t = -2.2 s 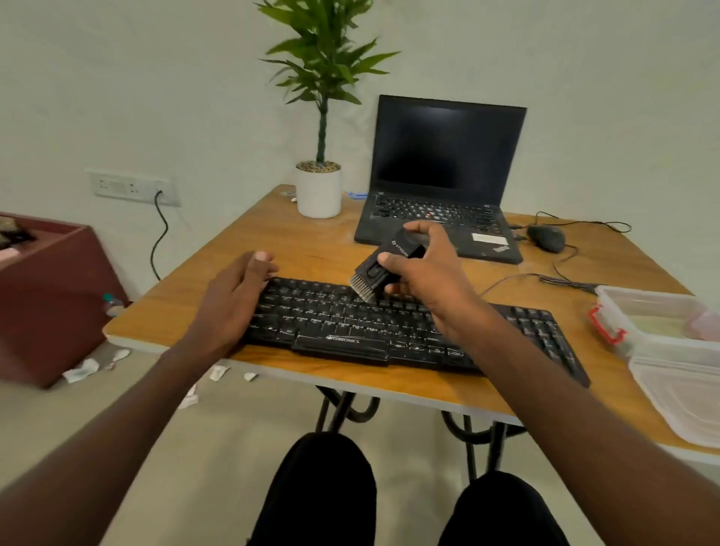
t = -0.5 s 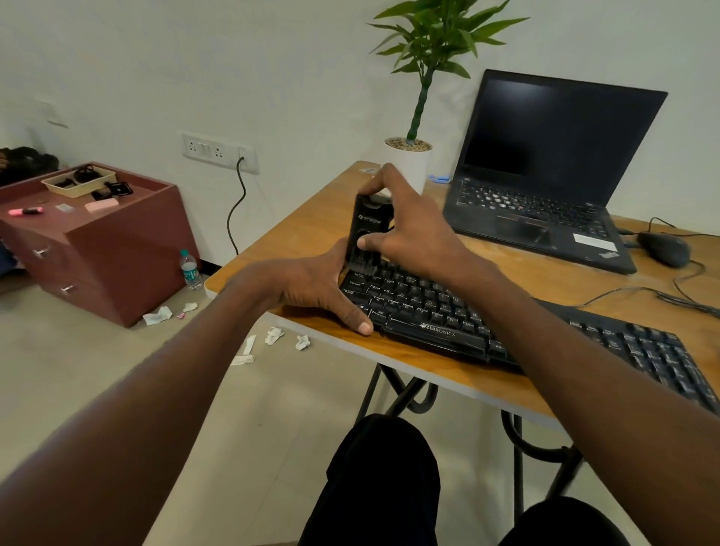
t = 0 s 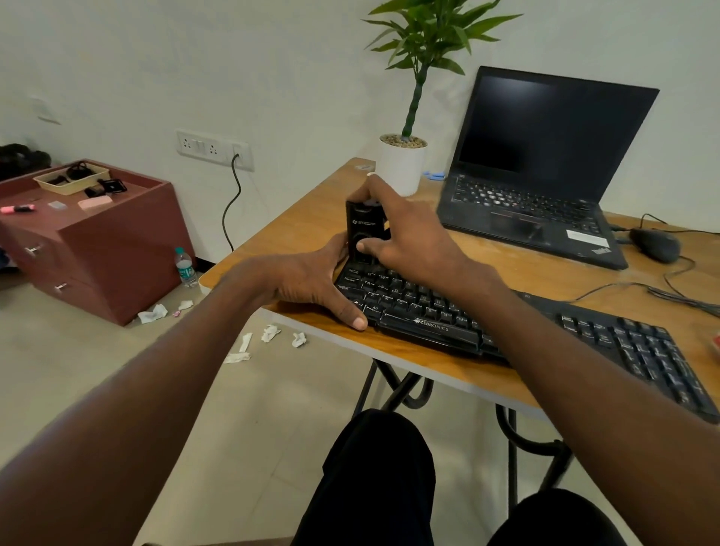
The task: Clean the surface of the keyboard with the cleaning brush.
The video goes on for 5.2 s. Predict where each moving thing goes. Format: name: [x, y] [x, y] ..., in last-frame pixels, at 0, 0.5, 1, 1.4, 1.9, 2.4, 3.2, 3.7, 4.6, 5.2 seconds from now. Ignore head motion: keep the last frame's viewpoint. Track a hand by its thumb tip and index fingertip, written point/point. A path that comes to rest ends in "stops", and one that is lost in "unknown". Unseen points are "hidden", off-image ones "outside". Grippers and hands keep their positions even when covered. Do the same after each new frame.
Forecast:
black cleaning brush: [364, 234] [401, 234] [412, 233] [429, 245] [445, 257] [455, 247] [490, 260] [500, 268] [558, 271] [575, 277]
left hand: [363, 331]/[371, 242] [359, 329]/[366, 239] [356, 327]/[366, 240] [355, 326]/[365, 240] [355, 324]/[366, 242] [355, 327]/[367, 244] [357, 330]/[375, 244] [457, 294]/[430, 259] [442, 283]/[429, 265] [440, 283]/[428, 272]
right hand: [362, 245]/[357, 202] [399, 233]/[386, 195] [412, 245]/[409, 197] [428, 256]/[425, 206] [450, 259]/[433, 216] [455, 256]/[454, 206] [492, 270]/[477, 215] [506, 276]/[486, 226] [554, 279]/[548, 221] [574, 288]/[559, 233]

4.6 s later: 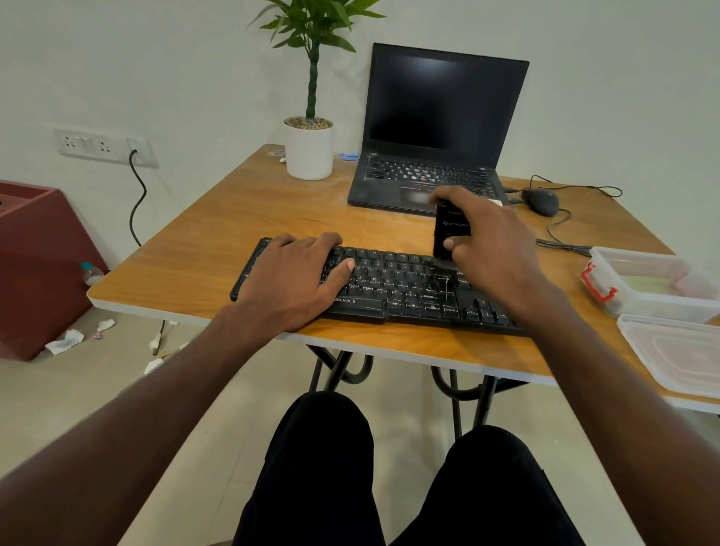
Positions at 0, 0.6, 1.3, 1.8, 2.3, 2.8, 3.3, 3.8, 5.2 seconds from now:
black cleaning brush: [449, 233] [463, 236] [479, 246] [528, 244] [540, 240] [548, 248] [556, 242] [548, 254] [483, 237]
left hand: [349, 258]/[339, 244] [346, 259]/[339, 250] [414, 278]/[388, 254] [414, 289]/[390, 269] [402, 286]/[382, 268] stops
right hand: [448, 241]/[435, 188] [464, 246]/[445, 198] [484, 253]/[471, 212] [536, 246]/[514, 212] [543, 249]/[520, 214] [563, 264]/[540, 228] [567, 258]/[551, 223] [552, 257]/[539, 234] [485, 245]/[474, 191]

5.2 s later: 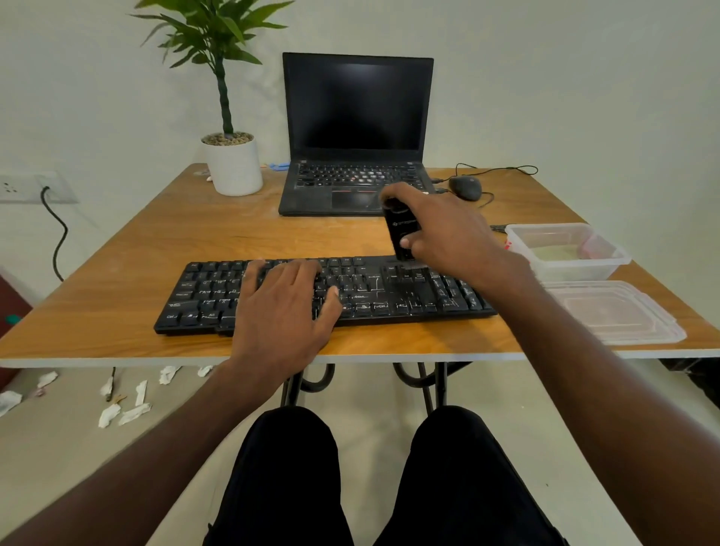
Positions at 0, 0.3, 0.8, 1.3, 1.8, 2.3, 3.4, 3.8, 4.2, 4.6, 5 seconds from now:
black cleaning brush: [402, 231] [352, 243] [230, 229] [177, 244] [201, 245] [205, 253] [250, 245] [247, 240] [221, 248] [232, 252] [267, 246]
left hand: [330, 287]/[316, 274] [273, 250]/[264, 235] [199, 347]/[193, 250] [198, 341]/[192, 249] stops
right hand: [405, 239]/[385, 189] [344, 245]/[334, 190] [227, 230]/[213, 178] [170, 266]/[149, 205] [199, 271]/[171, 214] [206, 263]/[162, 226] [247, 247]/[218, 221] [250, 247]/[217, 214] [228, 254]/[183, 221] [223, 252]/[185, 232] [253, 241]/[226, 217]

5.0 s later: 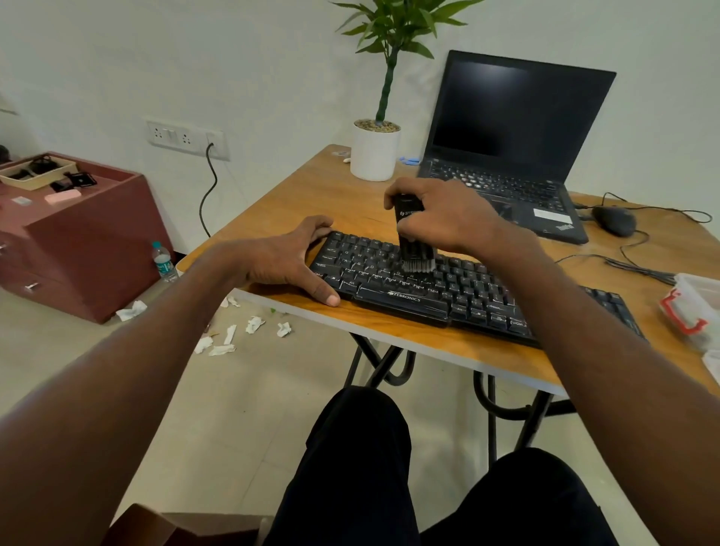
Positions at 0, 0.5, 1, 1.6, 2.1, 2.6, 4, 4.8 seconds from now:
black cleaning brush: [413, 233] [417, 231] [429, 241] [456, 241] [479, 254] [524, 252] [520, 270] [555, 258]
left hand: [332, 302]/[336, 224] [331, 301]/[338, 222] [336, 303]/[338, 225] [333, 301]/[339, 225] [334, 303]/[339, 226] [432, 256]/[410, 218] [470, 299]/[449, 281] [469, 297]/[450, 280]
right hand: [401, 225]/[383, 197] [420, 234]/[399, 203] [433, 255]/[407, 217] [457, 251]/[432, 218] [487, 269]/[464, 232] [521, 265]/[515, 211] [520, 281]/[500, 238] [550, 274]/[541, 221]

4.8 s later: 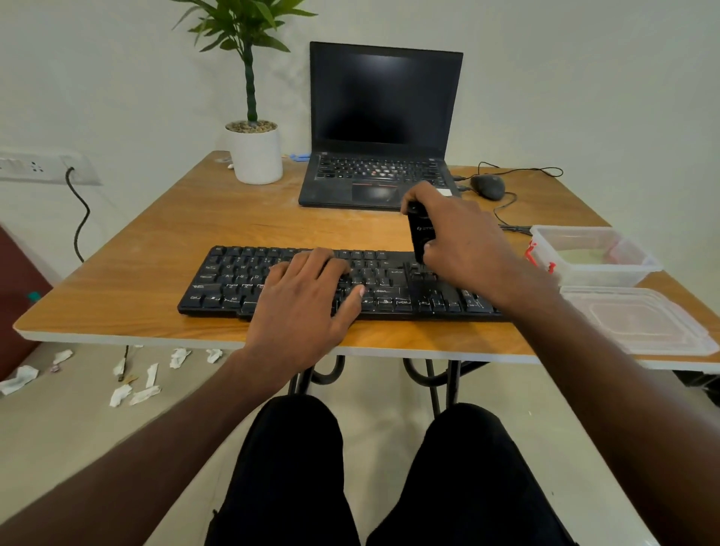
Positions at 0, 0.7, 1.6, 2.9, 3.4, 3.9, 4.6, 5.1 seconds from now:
black cleaning brush: [422, 234] [447, 228] [481, 242] [480, 250] [481, 244] [506, 243] [512, 250] [519, 246]
left hand: [353, 287]/[338, 273] [363, 282]/[350, 259] [392, 287]/[380, 267] stops
right hand: [421, 249]/[403, 201] [442, 238]/[431, 178] [483, 260]/[462, 214] [477, 231]/[475, 216] [481, 225]/[479, 212] [497, 227]/[493, 213] [500, 235]/[496, 225] [505, 235]/[499, 223]

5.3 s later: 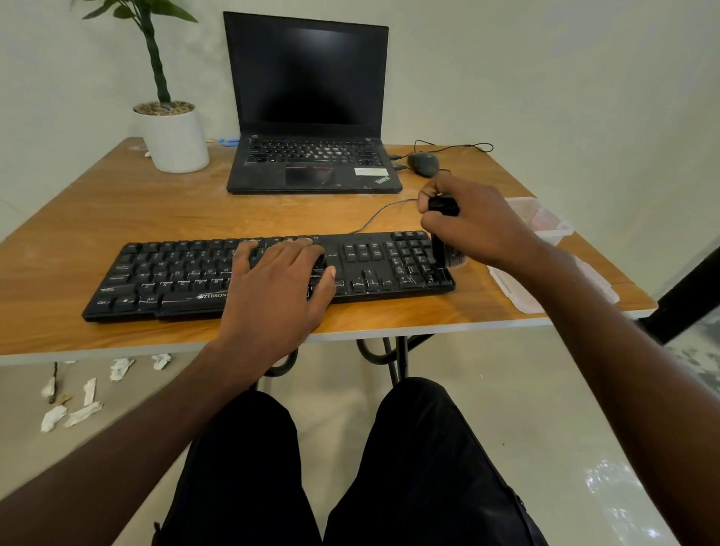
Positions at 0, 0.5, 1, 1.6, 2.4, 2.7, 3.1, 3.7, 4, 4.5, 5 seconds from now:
black cleaning brush: [444, 232] [446, 252] [445, 243] [426, 213] [405, 233] [419, 232] [431, 238] [423, 231] [414, 222] [418, 243] [405, 237]
right hand: [423, 211]/[417, 204] [412, 229]/[410, 229] [420, 222]/[415, 215] [417, 189]/[421, 172] [394, 220]/[391, 209] [403, 221]/[399, 216] [410, 220]/[408, 221] [409, 223]/[406, 218] [397, 216]/[395, 210] [394, 230]/[394, 228] [387, 236]/[385, 229]

